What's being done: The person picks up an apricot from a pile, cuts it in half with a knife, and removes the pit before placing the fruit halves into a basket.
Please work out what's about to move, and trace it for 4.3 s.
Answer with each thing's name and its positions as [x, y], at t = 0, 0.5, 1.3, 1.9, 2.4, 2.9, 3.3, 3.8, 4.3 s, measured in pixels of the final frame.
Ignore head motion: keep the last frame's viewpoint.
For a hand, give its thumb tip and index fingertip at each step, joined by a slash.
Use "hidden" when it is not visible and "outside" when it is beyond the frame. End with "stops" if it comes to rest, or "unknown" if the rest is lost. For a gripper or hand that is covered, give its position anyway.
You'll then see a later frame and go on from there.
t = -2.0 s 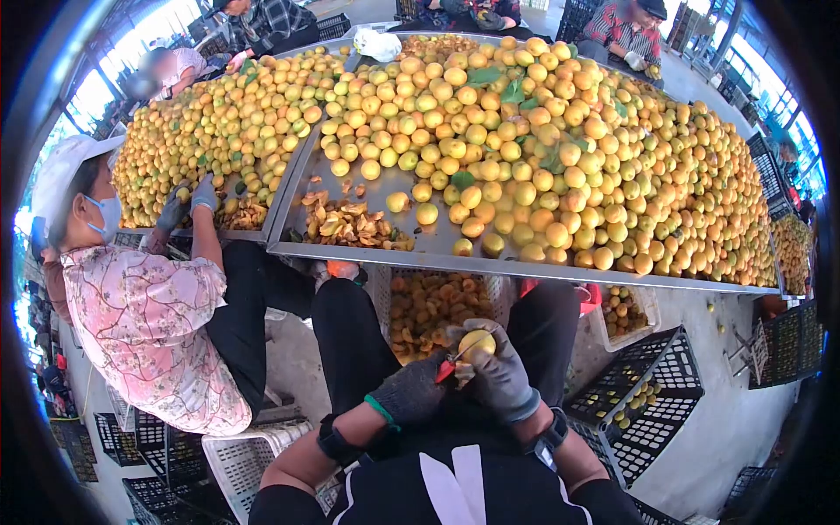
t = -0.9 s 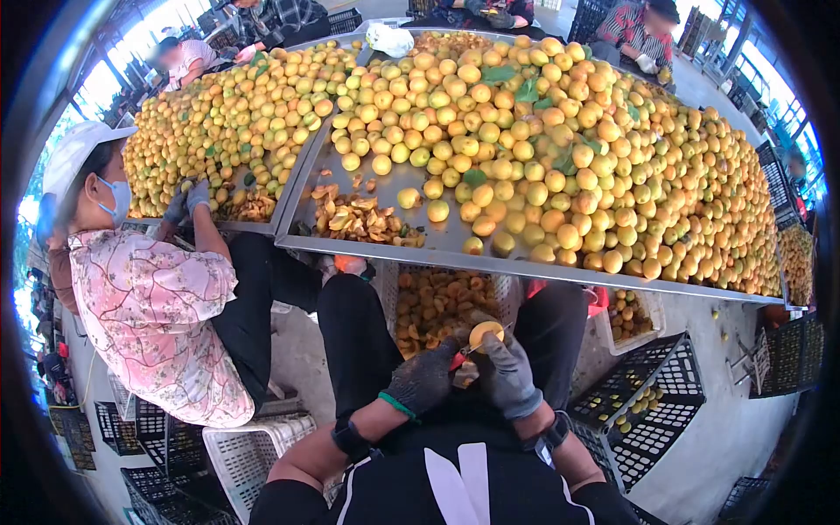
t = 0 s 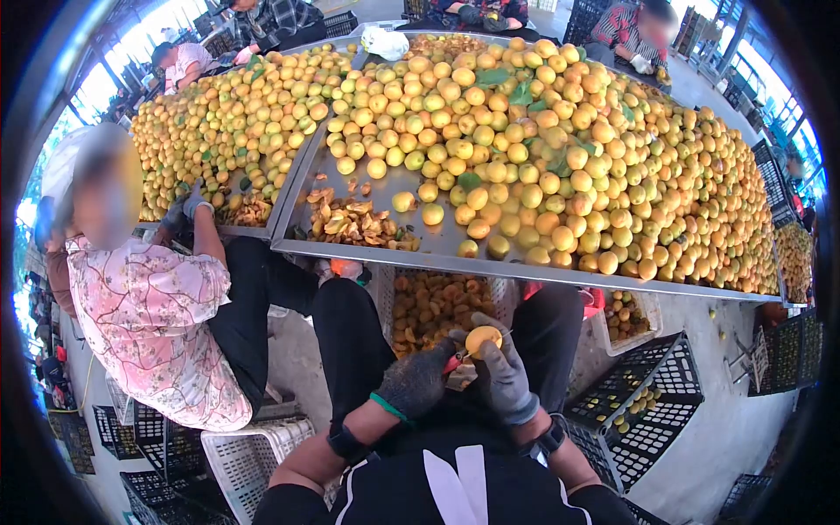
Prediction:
red-handled curved knife: [458, 358] [450, 377] [448, 371] [437, 351] [424, 334] [423, 310] [402, 306] [414, 295] [394, 314]
yellow-orange apricot: [483, 341] [474, 362] [471, 358] [481, 365] [478, 354] [447, 399] [451, 391] [456, 382] [459, 373]
left hand: [452, 375]/[451, 339] [458, 385]/[472, 335] [459, 380]/[469, 330] [451, 370]/[450, 351] [445, 348]/[437, 320] [451, 337]/[461, 307] [441, 302]/[432, 282] [449, 301]/[445, 294] [424, 299]/[427, 302]
right hand: [484, 350]/[477, 322] [459, 379]/[463, 349] [459, 371]/[467, 341] [477, 370]/[463, 352] [479, 349]/[473, 335] [447, 378]/[426, 380] [453, 360]/[456, 349] [461, 365]/[444, 366] [472, 355]/[450, 356]

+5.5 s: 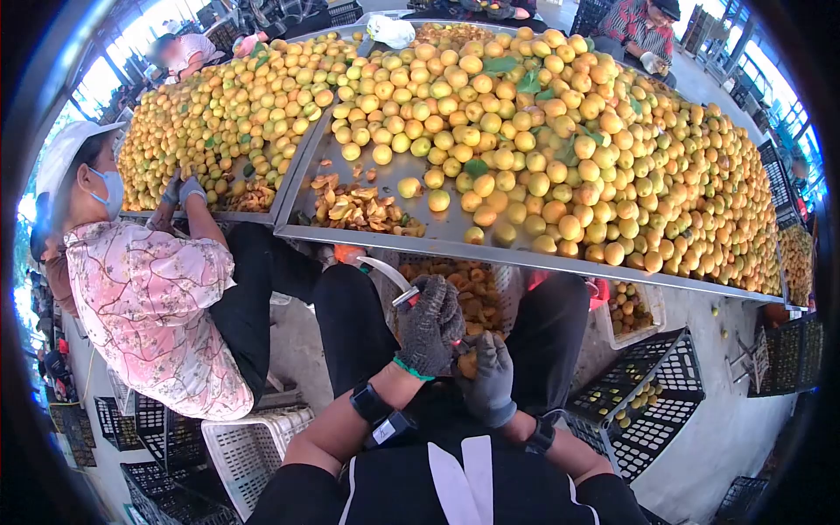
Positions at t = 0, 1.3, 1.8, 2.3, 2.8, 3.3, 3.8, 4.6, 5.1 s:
red-handled curved knife: [407, 295] [408, 295] [411, 288] [393, 267] [333, 230] [296, 227] [311, 247] [413, 280] [414, 278]
yellow-orange apricot: [469, 362] [472, 360] [471, 357] [448, 340] [409, 271] [410, 232] [422, 274] hidden hidden
left hand: [436, 282]/[443, 291] [441, 280]/[448, 287] [441, 269]/[449, 293] [426, 258]/[431, 273] [357, 207]/[359, 215] [310, 208]/[322, 215] [336, 238]/[340, 248] [432, 289]/[423, 301] [436, 289]/[425, 303]
right hand: [455, 367]/[478, 331] [488, 348]/[474, 339] [484, 346]/[474, 335] [445, 343]/[442, 323] [412, 259]/[409, 261] [400, 216]/[400, 207] [417, 265]/[412, 254] [489, 204]/[509, 197] [472, 221]/[487, 200]

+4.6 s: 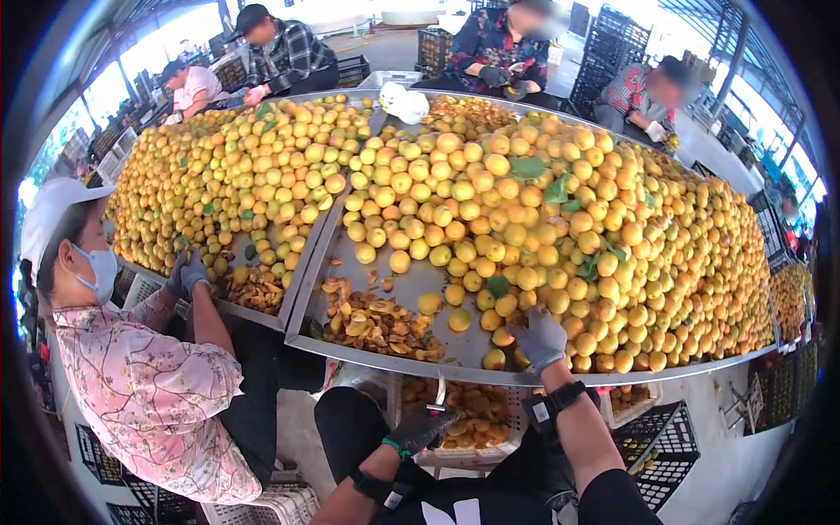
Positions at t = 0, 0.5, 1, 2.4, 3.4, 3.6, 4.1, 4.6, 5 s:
red-handled curved knife: [437, 406] [439, 405] [433, 408] [500, 440] [523, 438] [531, 449] [493, 449] [456, 430] [440, 404]
yellow-orange apricot: hidden hidden [511, 389] [549, 441] [640, 438] [585, 445] [525, 447] [475, 419] [448, 380]
left hand: [456, 415]/[447, 425] [461, 417]/[450, 427] [456, 420]/[449, 424] [499, 454]/[491, 437] [523, 449]/[518, 438] [527, 464]/[523, 445] [478, 463]/[480, 444] [463, 450]/[446, 431] [447, 429]/[441, 409]
right hand: [512, 328]/[531, 318] [495, 345]/[510, 322] [540, 377]/[517, 356] [558, 448]/[547, 427] [646, 451]/[641, 422] [580, 463]/[586, 427] [524, 454]/[516, 439] [482, 420]/[470, 409] [448, 389]/[443, 374]

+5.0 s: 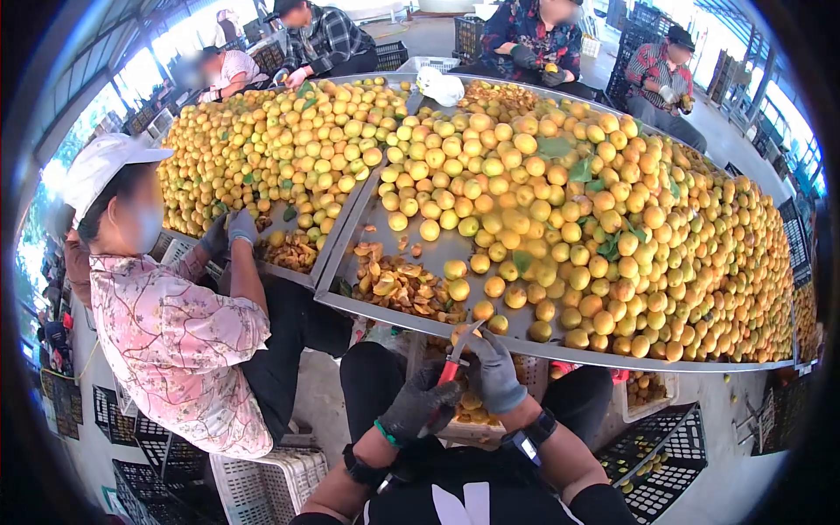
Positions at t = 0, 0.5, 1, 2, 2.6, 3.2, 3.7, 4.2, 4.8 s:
red-handled curved knife: [454, 358] [432, 345] [432, 335] [419, 311] [468, 343] [493, 381] [445, 384] [450, 398] [495, 412]
yellow-orange apricot: [465, 337] [454, 317] [450, 311] [496, 331] [477, 451] [485, 462] [519, 443] [507, 447] [523, 429]
left hand: [458, 383]/[454, 364] [434, 366]/[423, 344] [422, 351]/[415, 339] [436, 340]/[428, 337] [483, 380]/[484, 371] [513, 423]/[518, 410] [485, 390]/[479, 400] [487, 403]/[485, 405] [485, 420]/[483, 403]
right hand: [463, 346]/[460, 332] [454, 324]/[454, 307] [445, 321]/[450, 301] [505, 329]/[488, 313] [479, 429]/[448, 434] [489, 445]/[465, 447] [520, 439]/[505, 425] [494, 459]/[498, 430] [514, 440]/[513, 412]

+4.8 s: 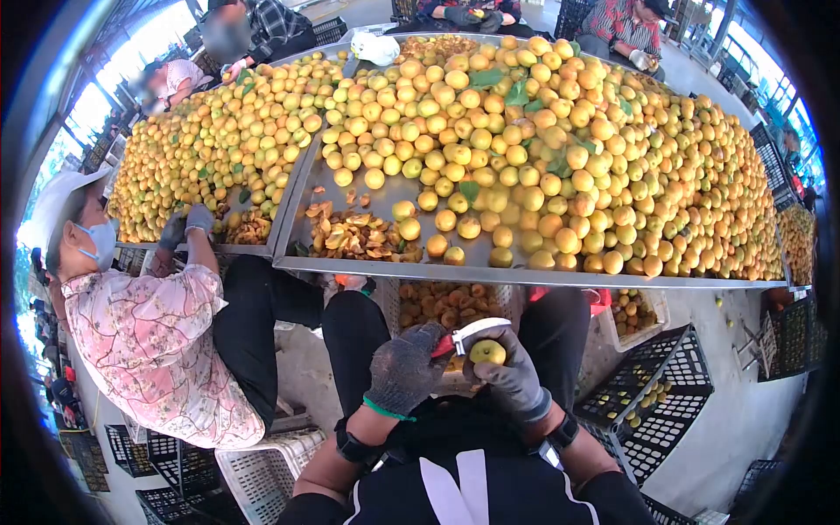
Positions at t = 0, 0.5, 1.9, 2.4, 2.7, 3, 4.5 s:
red-handled curved knife: [455, 341] [479, 356] [470, 351] [470, 345] [469, 349] [440, 338] [441, 365]
yellow-orange apricot: [487, 354] [503, 346] [507, 344] [493, 339] [488, 337] [522, 313] [462, 364]
left hand: [447, 351]/[440, 332] [477, 376]/[469, 363] [458, 371]/[456, 339] [470, 373]/[452, 345] [477, 379]/[459, 345] [457, 368]/[447, 347] [435, 385]/[429, 366]
right hand: [477, 367]/[473, 337] [510, 349]/[494, 327] [501, 351]/[497, 320] [504, 334]/[488, 313] [504, 331]/[483, 314] [548, 302]/[515, 296] [459, 378]/[458, 347]

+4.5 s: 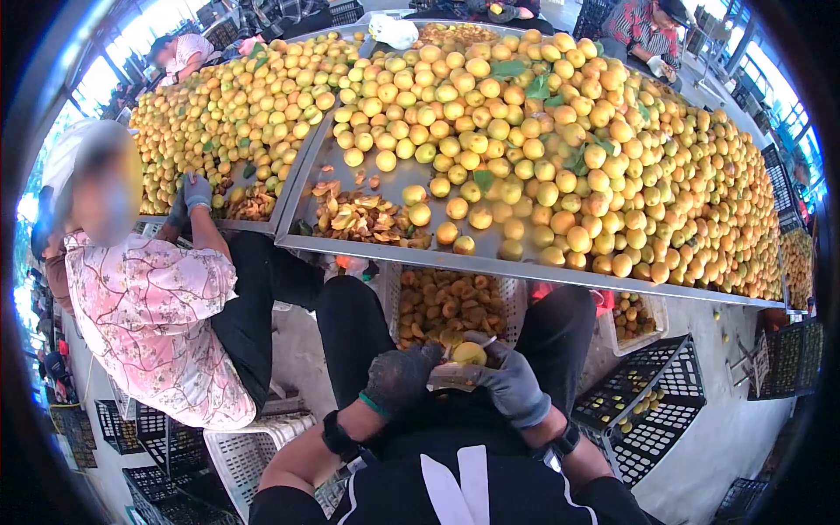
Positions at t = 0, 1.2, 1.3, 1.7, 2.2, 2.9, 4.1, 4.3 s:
red-handled curved knife: [445, 356] [445, 349] [447, 352] [444, 361] [447, 348] [446, 343] [440, 343] [446, 320]
yellow-orange apricot: [469, 356] [473, 342] [472, 339] [468, 343] [466, 336] [468, 335] [472, 331] [478, 329]
left hand: [438, 376]/[433, 356] [433, 360]/[430, 339] [432, 363]/[433, 343] [430, 366]/[433, 352] [427, 357]/[428, 340] [430, 349]/[431, 340] [429, 349]/[432, 335] [438, 336]/[436, 320]
right hand: [465, 370]/[465, 338] [476, 351]/[476, 329] [471, 351]/[473, 329] [464, 357]/[468, 335] [464, 345]/[462, 334] [466, 343]/[469, 331] [477, 339]/[473, 325] [477, 349]/[484, 314]

